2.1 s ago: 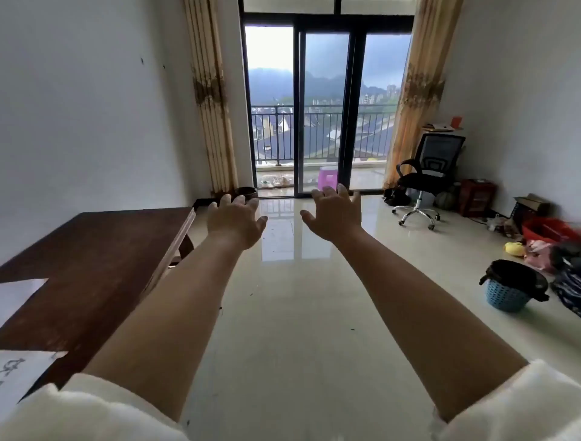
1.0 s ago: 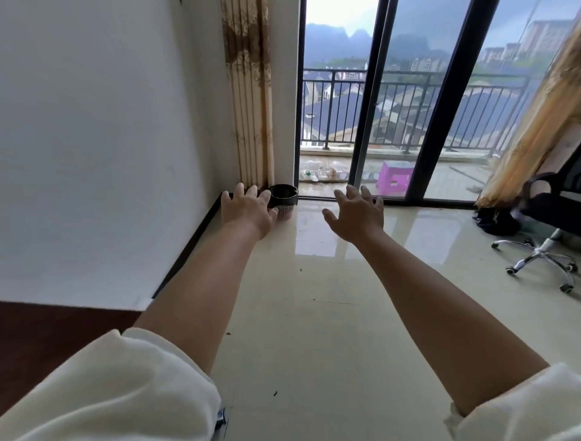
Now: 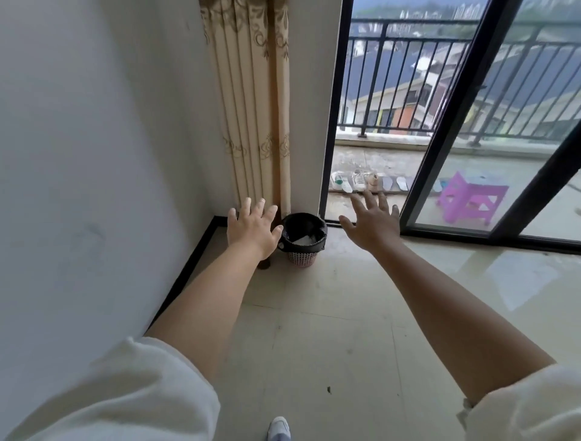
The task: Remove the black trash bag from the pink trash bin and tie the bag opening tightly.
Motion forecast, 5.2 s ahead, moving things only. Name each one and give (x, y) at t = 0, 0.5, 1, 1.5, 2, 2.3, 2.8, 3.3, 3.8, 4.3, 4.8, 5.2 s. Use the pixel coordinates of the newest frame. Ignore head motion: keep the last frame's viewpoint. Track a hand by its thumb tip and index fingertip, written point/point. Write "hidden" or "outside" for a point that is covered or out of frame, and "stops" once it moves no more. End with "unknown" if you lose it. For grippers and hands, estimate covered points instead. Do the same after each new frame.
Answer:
black trash bag: (303, 233) (303, 233) (303, 233) (302, 231) (301, 231) (303, 232) (300, 231) (303, 236) (300, 235) (300, 233) (305, 213) (341, 197)
left hand: (278, 221)/(272, 200) (287, 172)/(284, 166) (290, 214)/(289, 211) (280, 228)/(275, 231) (284, 222)/(280, 225) (296, 238)/(292, 237) (293, 233)/(291, 235) (291, 226)/(286, 225) (282, 243)/(285, 245) (282, 215)/(284, 214) (307, 178)/(311, 178) (346, 172)/(350, 173)
right hand: (341, 216)/(352, 193) (323, 171)/(330, 163) (315, 220)/(319, 217) (324, 231)/(321, 237) (321, 239)/(319, 237) (323, 235)/(322, 238) (318, 226)/(319, 230) (319, 226)/(323, 225) (323, 246)/(319, 247) (326, 219)/(326, 221) (326, 179)/(325, 177) (368, 177)/(369, 174)

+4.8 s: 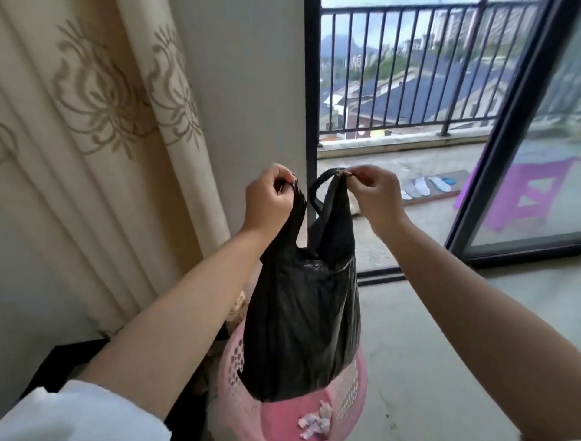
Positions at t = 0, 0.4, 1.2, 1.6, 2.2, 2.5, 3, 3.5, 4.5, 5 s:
black trash bag: (301, 314) (422, 227) (504, 409) (508, 389) (484, 411) (472, 424) (500, 389) (495, 404) (492, 409) (489, 432)
left hand: (281, 187)/(295, 185) (436, 127)/(452, 126) (442, 368)/(437, 368) (429, 322)/(435, 330) (457, 368)/(444, 359) (399, 356)/(391, 347) (455, 265)/(463, 280) (462, 373)/(442, 328) (424, 322)/(438, 331) (437, 352)/(454, 365)
right hand: (347, 178)/(340, 174) (566, 113)/(547, 105) (517, 401)/(533, 402) (548, 316)/(544, 317) outside outside outside (569, 385)/(573, 369) outside (544, 401)/(547, 404)

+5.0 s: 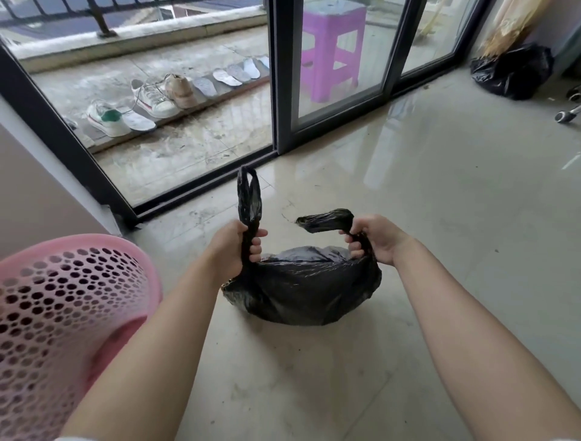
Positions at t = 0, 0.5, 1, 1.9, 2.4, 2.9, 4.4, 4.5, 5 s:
black trash bag: (304, 284) (298, 285) (296, 289) (302, 296) (296, 293) (299, 302) (306, 287) (305, 294) (294, 316)
left hand: (248, 229)/(264, 234) (264, 254)/(273, 259) (247, 210)/(260, 228) (279, 230)/(283, 248) (284, 257)/(294, 246) (268, 224)/(270, 220) (216, 205)/(229, 230) (200, 214)/(209, 237) (218, 235)/(214, 259)
right hand: (346, 231)/(345, 232) (317, 216)/(316, 228) (302, 251)/(302, 264) (301, 257)/(300, 270) (315, 244)/(305, 236) (309, 241)/(308, 240) (368, 188)/(376, 203) (374, 201)/(385, 219) (333, 265)/(348, 258)

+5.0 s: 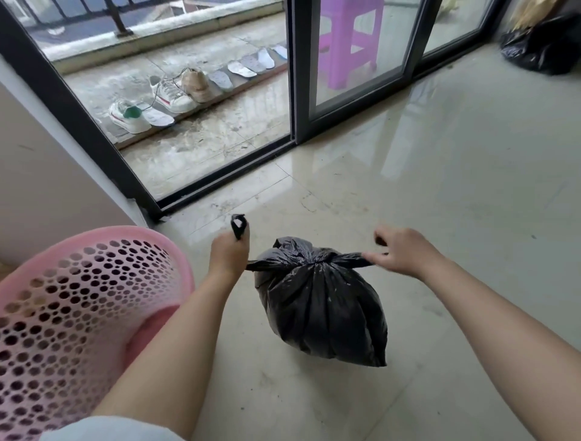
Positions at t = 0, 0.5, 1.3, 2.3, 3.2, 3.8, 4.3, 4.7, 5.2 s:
black trash bag: (322, 303) (322, 305) (319, 298) (321, 325) (333, 301) (330, 283) (350, 293) (367, 308) (347, 310)
left hand: (244, 223)/(241, 246) (280, 250)/(288, 259) (271, 206)/(282, 214) (308, 258)/(301, 275) (303, 259)/(307, 267) (310, 249)/(311, 257) (317, 277)/(299, 263) (316, 265)/(298, 250) (306, 245)/(311, 237)
right hand: (361, 251)/(376, 245) (347, 251)/(352, 255) (370, 268)/(366, 272) (386, 221)/(387, 217) (347, 232)/(355, 244) (338, 308)/(356, 325) (361, 261)/(326, 233) (355, 261)/(347, 266) (353, 261)/(335, 263)

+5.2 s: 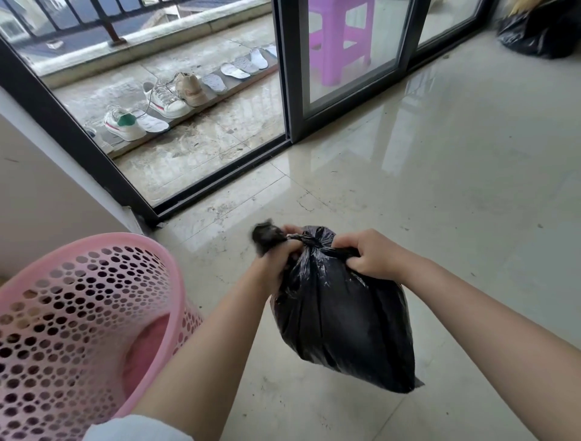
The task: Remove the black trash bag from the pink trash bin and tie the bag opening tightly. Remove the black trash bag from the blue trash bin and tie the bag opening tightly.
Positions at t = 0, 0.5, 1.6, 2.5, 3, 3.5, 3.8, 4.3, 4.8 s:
black trash bag: (345, 311) (341, 309) (337, 332) (333, 327) (457, 280) outside outside outside outside
left hand: (301, 246)/(305, 237) (304, 254)/(310, 245) (305, 250)/(307, 273) (297, 237)/(299, 241) outside unknown
right hand: (349, 260)/(331, 263) (360, 271)/(337, 269) (347, 268)/(334, 269) (375, 267)/(362, 268) outside unknown

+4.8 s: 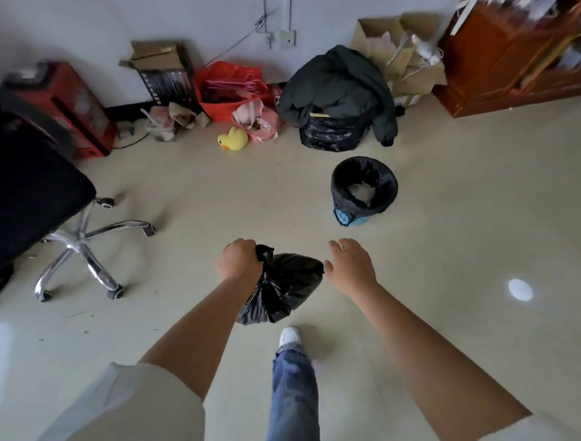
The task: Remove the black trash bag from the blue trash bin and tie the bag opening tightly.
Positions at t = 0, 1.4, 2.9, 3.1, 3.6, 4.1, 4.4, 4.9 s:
black trash bag: (280, 286) (282, 204) stops
left hand: (246, 259)/(249, 258) (318, 169)/(315, 168) (373, 206)/(367, 210) (367, 195)/(361, 197) (370, 200)/(365, 201) (366, 189)/(366, 193) (355, 197)/(353, 193) (346, 187)/(343, 182)
right hand: (326, 257)/(332, 244) (344, 172)/(343, 165) (385, 207)/(390, 208) (380, 197)/(382, 198) (377, 191)/(378, 192) (395, 182)/(391, 180) (399, 172)/(392, 169) (406, 178)/(404, 178)

